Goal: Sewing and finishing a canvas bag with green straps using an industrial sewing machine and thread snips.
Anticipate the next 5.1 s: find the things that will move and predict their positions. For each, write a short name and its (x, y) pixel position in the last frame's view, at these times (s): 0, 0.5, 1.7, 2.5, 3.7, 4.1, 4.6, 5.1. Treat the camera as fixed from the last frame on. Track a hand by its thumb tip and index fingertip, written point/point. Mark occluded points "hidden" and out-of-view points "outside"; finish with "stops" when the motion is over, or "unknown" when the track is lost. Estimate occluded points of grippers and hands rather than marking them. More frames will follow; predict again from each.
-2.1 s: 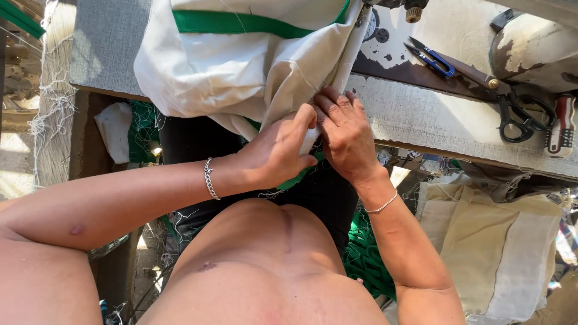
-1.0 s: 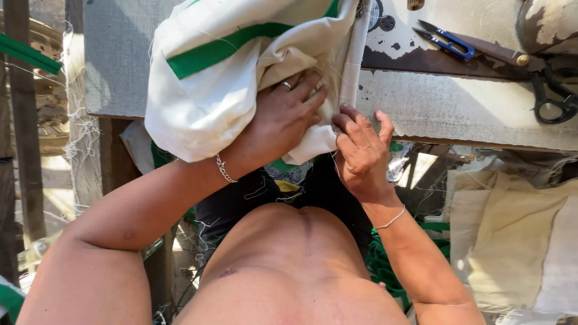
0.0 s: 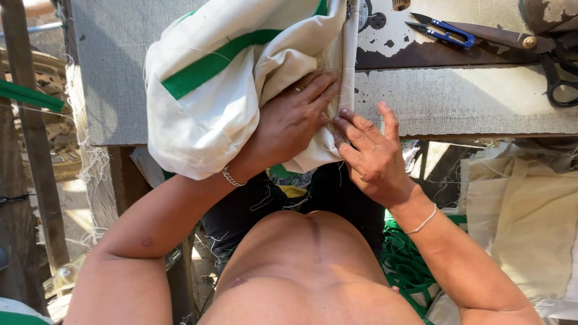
white canvas bag with green straps: (246, 77) (245, 80) (255, 58) (241, 11) (229, 52) (240, 74) (247, 98) (238, 84)
left hand: (328, 119)/(341, 90) (332, 132)/(337, 107) (321, 109)/(341, 83) (322, 60)/(343, 45) (292, 115)/(301, 98) (335, 161)/(344, 108) (318, 232)/(319, 206) unknown
right hand: (338, 142)/(332, 139) (337, 144)/(331, 140) (356, 123)/(346, 118) (345, 72)/(341, 71) (447, 23)/(456, 50) (367, 124)/(389, 89) (326, 169)/(316, 150) (283, 157)/(294, 162)

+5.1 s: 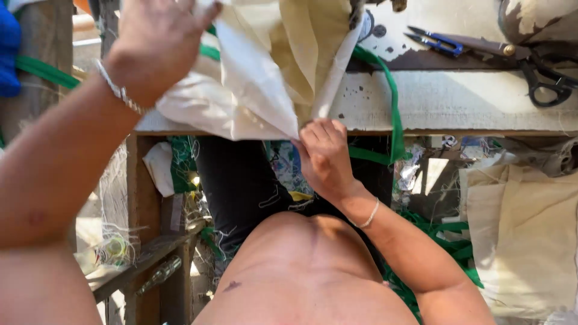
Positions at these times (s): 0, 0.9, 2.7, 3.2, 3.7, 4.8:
white canvas bag with green straps: (257, 68) (251, 77) (233, 83) (233, 83) (233, 83) (243, 75)
green zipper panel: hidden hidden (117, 184) (121, 146) (201, 194) (307, 107)
right hand: (293, 134)/(302, 141) (342, 71)/(347, 46) unknown

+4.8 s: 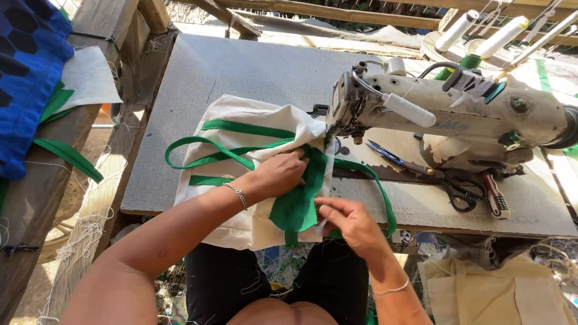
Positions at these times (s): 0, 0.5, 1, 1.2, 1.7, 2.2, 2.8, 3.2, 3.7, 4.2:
green zipper panel: (303, 194) (306, 202) (310, 201) (311, 199) (313, 199) (318, 206) (313, 198) (312, 197) stops
left hand: (302, 184)/(305, 165) (316, 191)/(324, 170) (318, 195)/(324, 164) (324, 189)/(327, 160) (323, 168)/(326, 153) (326, 179)/(326, 164) (331, 177)/(327, 151) (326, 173)/(332, 150) (325, 169)/(329, 156) (322, 176)/(324, 163)
right hand: (322, 209)/(315, 200) (325, 186)/(333, 179) (334, 190)/(336, 174) (333, 183)/(336, 170) (336, 180)/(334, 167) (333, 183)/(333, 171) (327, 186)/(328, 176) (324, 187)/(325, 181) (331, 147)/(333, 144) (325, 158)/(325, 154)

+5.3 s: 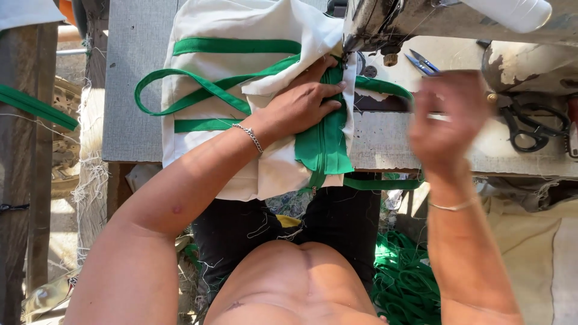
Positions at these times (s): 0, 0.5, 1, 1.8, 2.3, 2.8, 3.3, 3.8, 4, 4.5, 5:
white canvas bag with green straps: (256, 95) (249, 90) (256, 98) (266, 114) (263, 143) (262, 127) (258, 135) (261, 135) (260, 132) (261, 141) (265, 129)
green zipper panel: (325, 126) (321, 123) (323, 131) (326, 116) (326, 116) (327, 124) (325, 119) (312, 103) (334, 129) (330, 131) (328, 125)
left hand: (341, 103)/(346, 83) (345, 98)/(349, 80) (341, 119)/(352, 101) (274, 159)/(259, 148) (331, 305)/(325, 275) (288, 193)/(292, 166) (309, 148)/(317, 146) (289, 132)/(293, 124) (329, 184)/(322, 149) (361, 195)/(363, 184) (318, 183)/(338, 170)

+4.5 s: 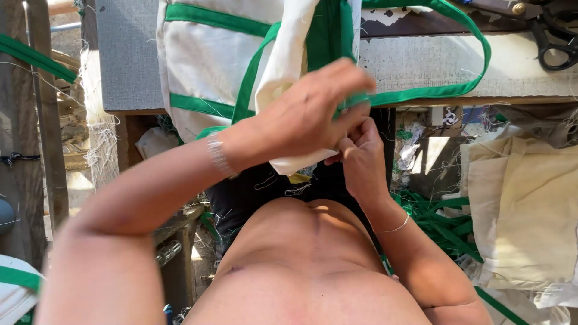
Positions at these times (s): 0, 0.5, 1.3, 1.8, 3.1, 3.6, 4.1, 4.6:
white canvas bag with green straps: (257, 63) (262, 55) (250, 64) (253, 70) (256, 65) (262, 47) (258, 44) (259, 50)
green zipper panel: (331, 41) (329, 47) (320, 56) (323, 56) (323, 50) (330, 34) (329, 14) (332, 31)
left hand: (366, 109)/(369, 95) (321, 112)/(342, 98) (328, 132)/(336, 114) (333, 141)/(326, 122) (344, 148)/(330, 147) (340, 75)/(347, 36) (341, 61)/(330, 75) (339, 99)/(360, 62)
right hand: (338, 142)/(344, 134) (367, 122)/(357, 124) (337, 133)/(336, 139) (361, 136)/(358, 125) (335, 138)/(326, 126) (353, 137)/(338, 128) (349, 133)/(338, 129) (354, 134)/(339, 123)

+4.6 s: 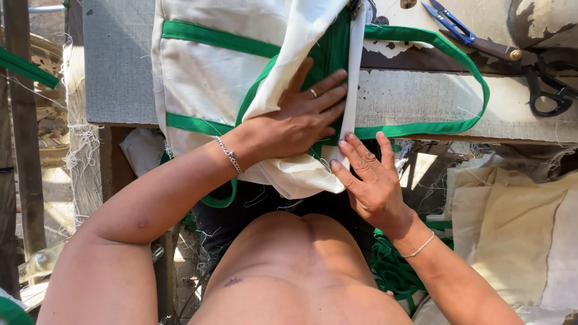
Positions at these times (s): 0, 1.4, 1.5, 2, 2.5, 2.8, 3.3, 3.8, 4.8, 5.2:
white canvas bag with green straps: (255, 81) (256, 83) (257, 80) (254, 70) (254, 76) (253, 77) (250, 84) (252, 81) (258, 70) (259, 67)
green zipper panel: (330, 63) (325, 70) (326, 66) (324, 61) (325, 69) (325, 71) (321, 80) (323, 75) (326, 62) (327, 59)
left hand: (334, 130)/(356, 98) (321, 161)/(344, 139) (321, 152)/(343, 131) (308, 148)/(339, 134) (319, 164)/(331, 147) (335, 212)/(339, 141) (327, 155)/(327, 162) (328, 180)/(321, 162) (327, 161)/(339, 123) (326, 160)/(342, 121)
right hand: (347, 174)/(332, 163) (343, 173)/(333, 162) (345, 165)/(335, 156) (333, 159)/(327, 152) (342, 162)/(333, 153) (347, 160)/(337, 149) (335, 155)/(333, 148) (340, 155)/(333, 153) (347, 148)/(337, 142) (352, 136)/(341, 132)

